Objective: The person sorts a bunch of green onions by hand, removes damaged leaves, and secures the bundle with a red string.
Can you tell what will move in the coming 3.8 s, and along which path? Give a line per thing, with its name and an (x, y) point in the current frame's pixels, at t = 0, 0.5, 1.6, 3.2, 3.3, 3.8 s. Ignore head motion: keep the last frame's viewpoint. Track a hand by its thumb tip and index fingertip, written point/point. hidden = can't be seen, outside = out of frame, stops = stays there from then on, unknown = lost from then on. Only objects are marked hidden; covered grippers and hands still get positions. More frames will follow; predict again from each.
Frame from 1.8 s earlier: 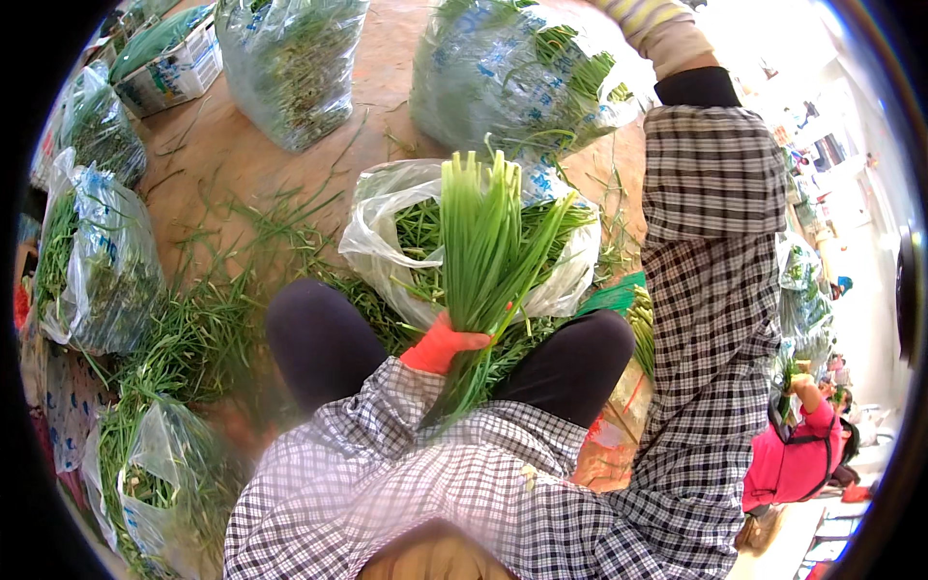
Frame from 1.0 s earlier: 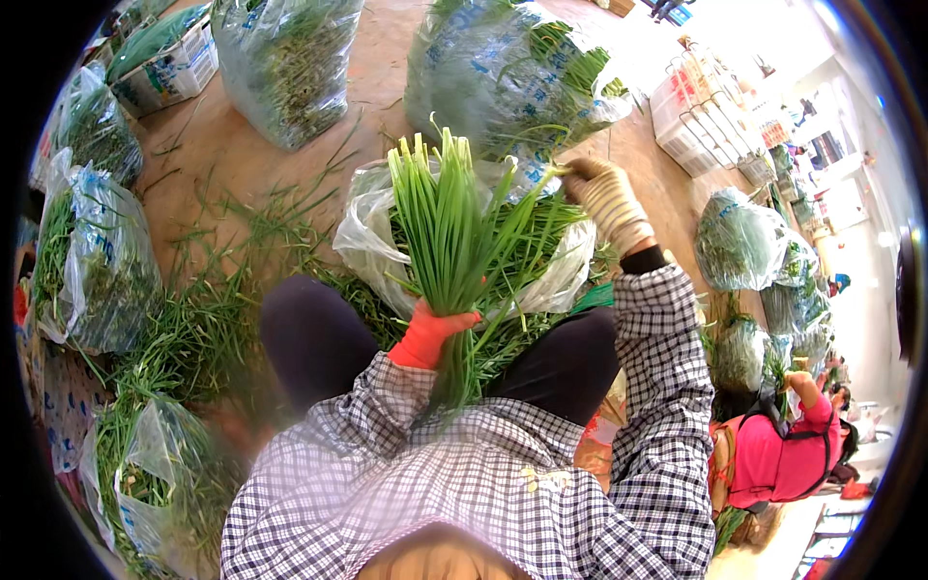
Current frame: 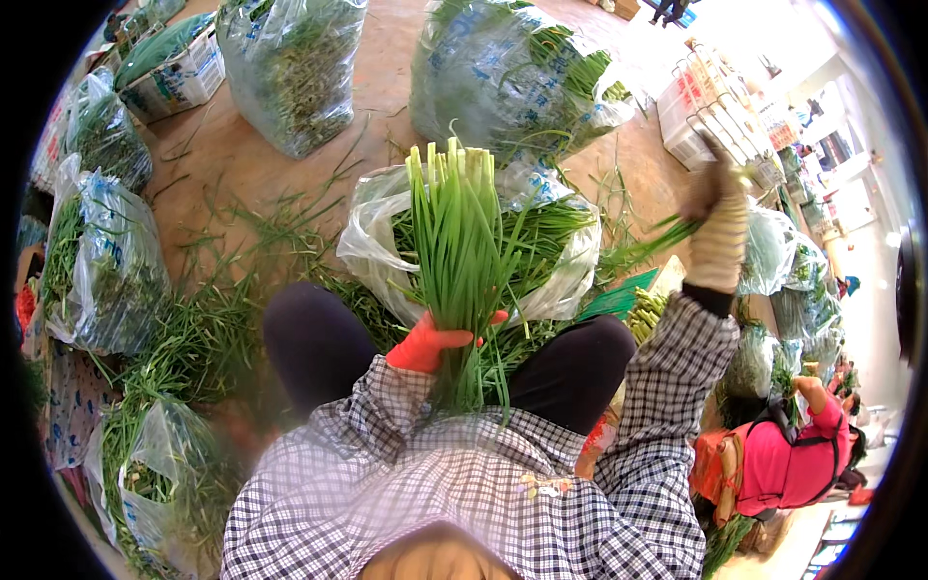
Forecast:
bunch of green onions: (461, 261) (482, 278) (486, 281) (491, 291) (491, 288) (500, 290)
left hand: (471, 339)/(485, 285) (452, 311)/(484, 302) (487, 358)/(506, 323) (461, 376)/(491, 340) (468, 367)/(494, 328) (489, 344)/(489, 296)
right hand: (718, 159)/(703, 161) (520, 219)/(523, 197) (539, 205)/(525, 202) (686, 171)/(718, 162) (668, 181)/(703, 167) (572, 268)/(541, 208)

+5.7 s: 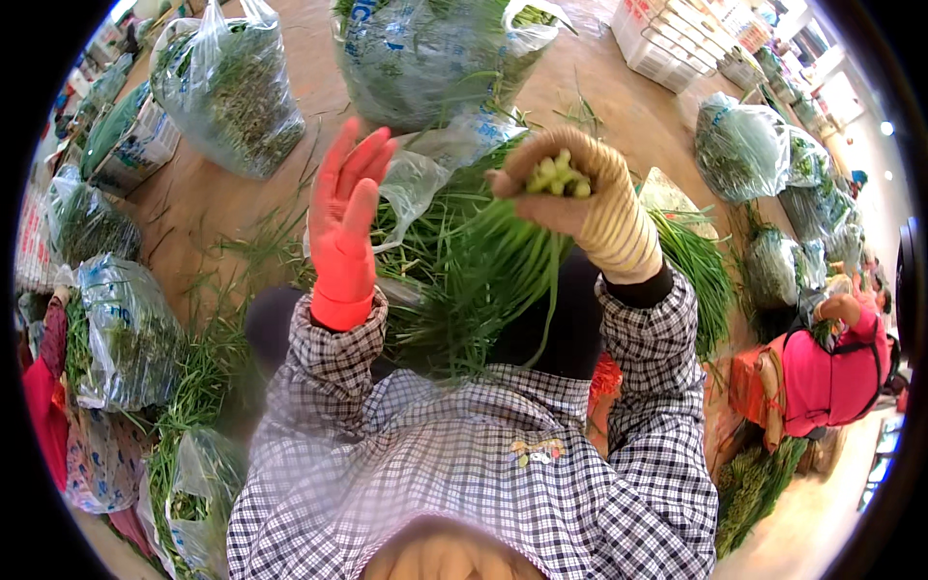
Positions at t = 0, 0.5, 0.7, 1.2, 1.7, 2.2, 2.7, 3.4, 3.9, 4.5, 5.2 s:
bunch of green onions: (515, 246) (522, 261) (478, 267) (522, 190) (841, 290) (685, 271) (689, 277) (689, 277) (678, 277) (678, 275) (689, 280)
red tying string: hidden (648, 324) (648, 324) (648, 324) (648, 324) (648, 324) (648, 324) (648, 324) (634, 321) (652, 297) (663, 236)
left hand: (376, 181)/(347, 129) (360, 239)/(383, 144) (395, 243)/(465, 180) (519, 166)/(486, 105) (582, 180)/(569, 190) (624, 176)/(627, 192) (684, 250)/(662, 227) (639, 279)/(664, 248) (636, 275)/(666, 238) (637, 276)/(665, 231) (641, 273)/(653, 241)
right hand: (515, 201)/(511, 166) (460, 196)/(425, 103) (404, 164)/(366, 79) (501, 125)/(537, 85) (828, 267)/(841, 242) (649, 272)/(666, 224) (653, 277)/(676, 247) (647, 275)/(668, 238) (642, 341)/(635, 322) (648, 314)/(651, 306) (666, 247)/(666, 246)

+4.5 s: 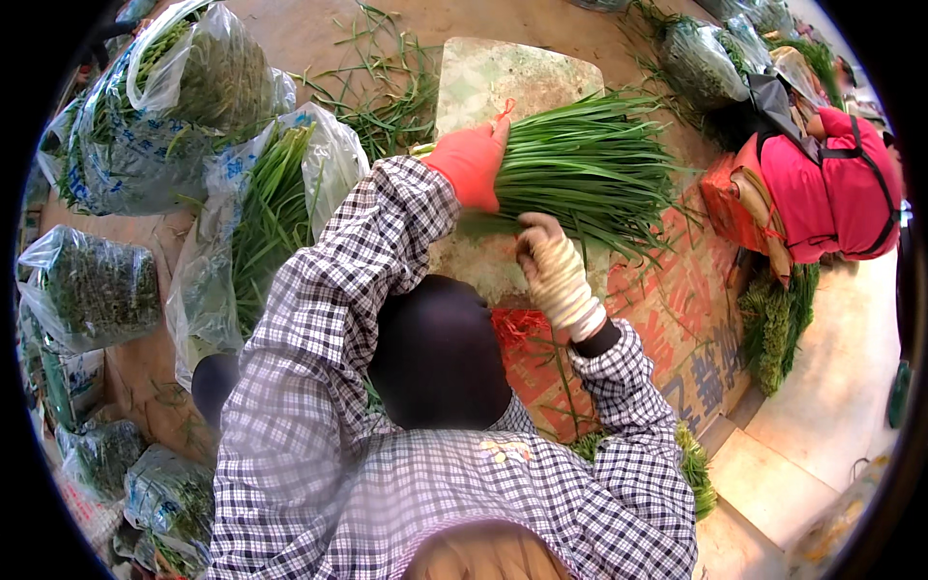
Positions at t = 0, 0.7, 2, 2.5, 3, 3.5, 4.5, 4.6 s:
bunch of green onions: (551, 167) (573, 163) (560, 165) (556, 166) (550, 161) (562, 162) stops
red tying string: (519, 225) (497, 131) (520, 180) stops
left hand: (492, 201)/(502, 117) (496, 191)/(495, 137) (503, 132)/(493, 130) (503, 133)/(503, 130) (509, 121)/(505, 124) (501, 120)/(492, 116) (501, 133)/(498, 129) (503, 133)/(501, 130)
right hand: (524, 251)/(521, 241) (501, 151)/(501, 148) (513, 132)/(519, 132) (512, 131)/(517, 130) (507, 136)/(508, 127) (507, 133)/(520, 128) (500, 136)/(518, 138) (498, 136)/(518, 138)

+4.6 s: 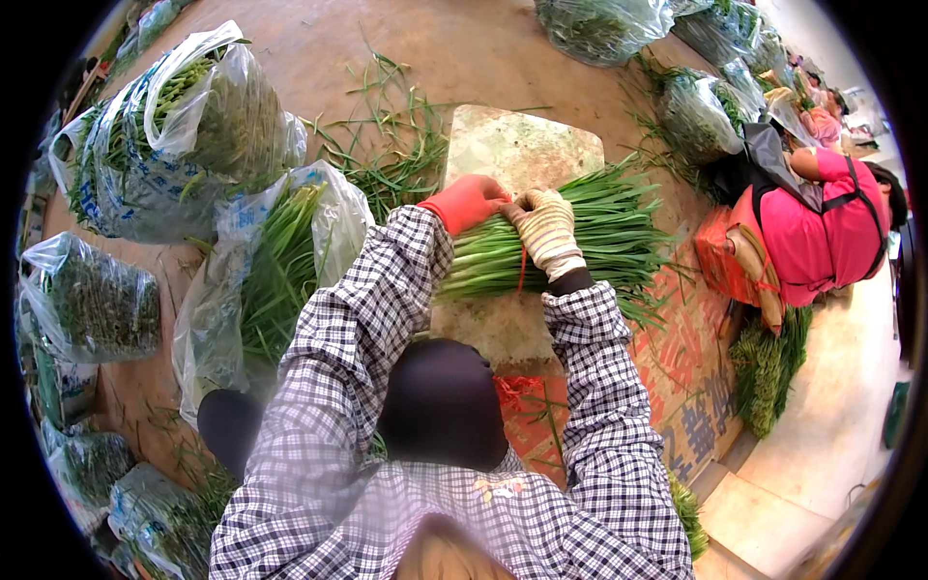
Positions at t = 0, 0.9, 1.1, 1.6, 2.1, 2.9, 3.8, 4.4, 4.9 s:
bunch of green onions: (558, 239) (552, 239) (550, 238) (550, 241) (548, 242) (550, 240) (569, 253) (642, 180) (629, 207)
red tying string: (522, 254) (529, 252) (529, 252) (531, 255) (530, 256) (528, 260) (525, 287) (546, 242) hidden
left hand: (505, 205)/(503, 200) (502, 206)/(516, 192) (504, 203)/(517, 186) (504, 201)/(514, 180) (504, 199)/(514, 180) (506, 198)/(539, 160) (529, 249)/(521, 204) (547, 189)/(577, 139) (499, 197)/(524, 165)
right hand: (501, 209)/(519, 211) (505, 209)/(518, 206) (508, 212)/(520, 209) (507, 214)/(517, 210) (504, 212)/(519, 210) (510, 212)/(520, 194) (524, 248)/(528, 246) (579, 249)/(601, 204) (534, 251)/(543, 226)

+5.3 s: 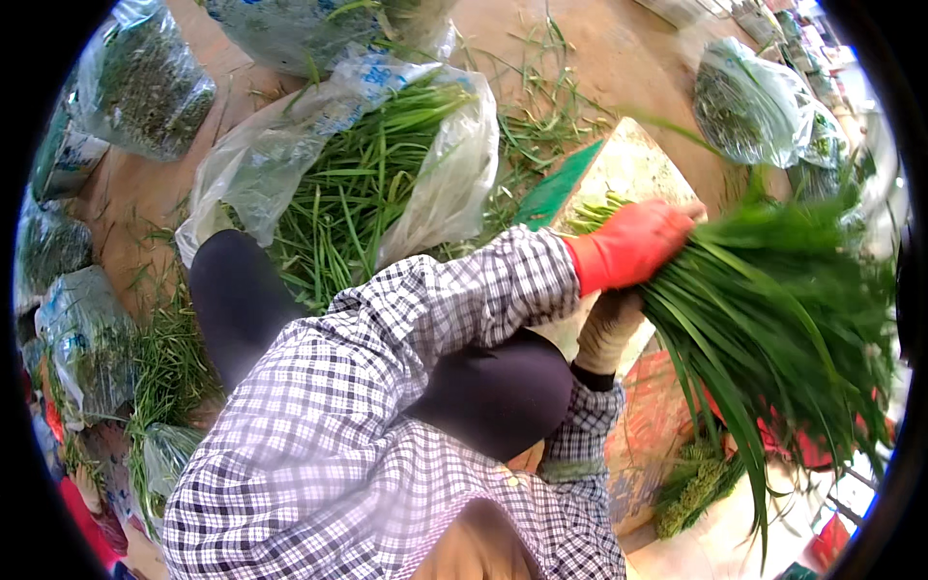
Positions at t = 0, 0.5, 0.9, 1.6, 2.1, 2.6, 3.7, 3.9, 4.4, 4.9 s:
bunch of green onions: (732, 297) (635, 295) (630, 293) (639, 294) (617, 276) (619, 284) (612, 307) (595, 363) outside outside
red tying string: hidden hidden (606, 281) (613, 269) (608, 276) (612, 288) (593, 290) (580, 327) outside hidden
left hand: (692, 225)/(700, 210) (656, 267)/(661, 219) (584, 279)/(629, 225) (601, 243)/(627, 208) (573, 180)/(568, 180) (574, 187)/(580, 190) (450, 156)/(455, 158) (408, 197)/(419, 198) (345, 137)/(353, 130) (344, 178)/(350, 161)
right hand: (626, 281)/(629, 261) (636, 291)/(644, 277) (640, 257)/(623, 263) (565, 323)/(561, 310) (595, 202)/(592, 201) (602, 224)/(599, 219) (603, 331)/(638, 284) (581, 375)/(621, 346) outside (589, 484)/(598, 480)

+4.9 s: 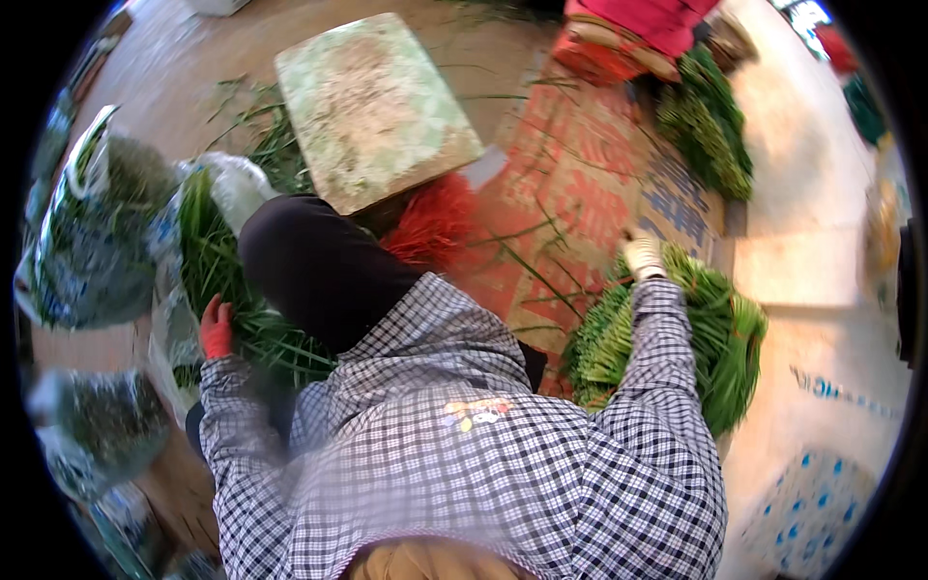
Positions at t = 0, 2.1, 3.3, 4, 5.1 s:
open clear plastic bag of greens: (218, 283) (166, 323) (203, 291) (206, 295) (200, 311)
handful of unsorted green onions: hidden hidden (258, 258) (271, 264) (215, 283)
left hand: (224, 303)/(219, 293) (118, 345)/(103, 349) (264, 256)/(231, 231) (289, 275)/(247, 248) (211, 303)/(208, 278)
right hand: (624, 243)/(629, 232) (178, 244)/(164, 238) (271, 172)/(266, 175) (283, 182)/(277, 182) (270, 233)/(241, 197)

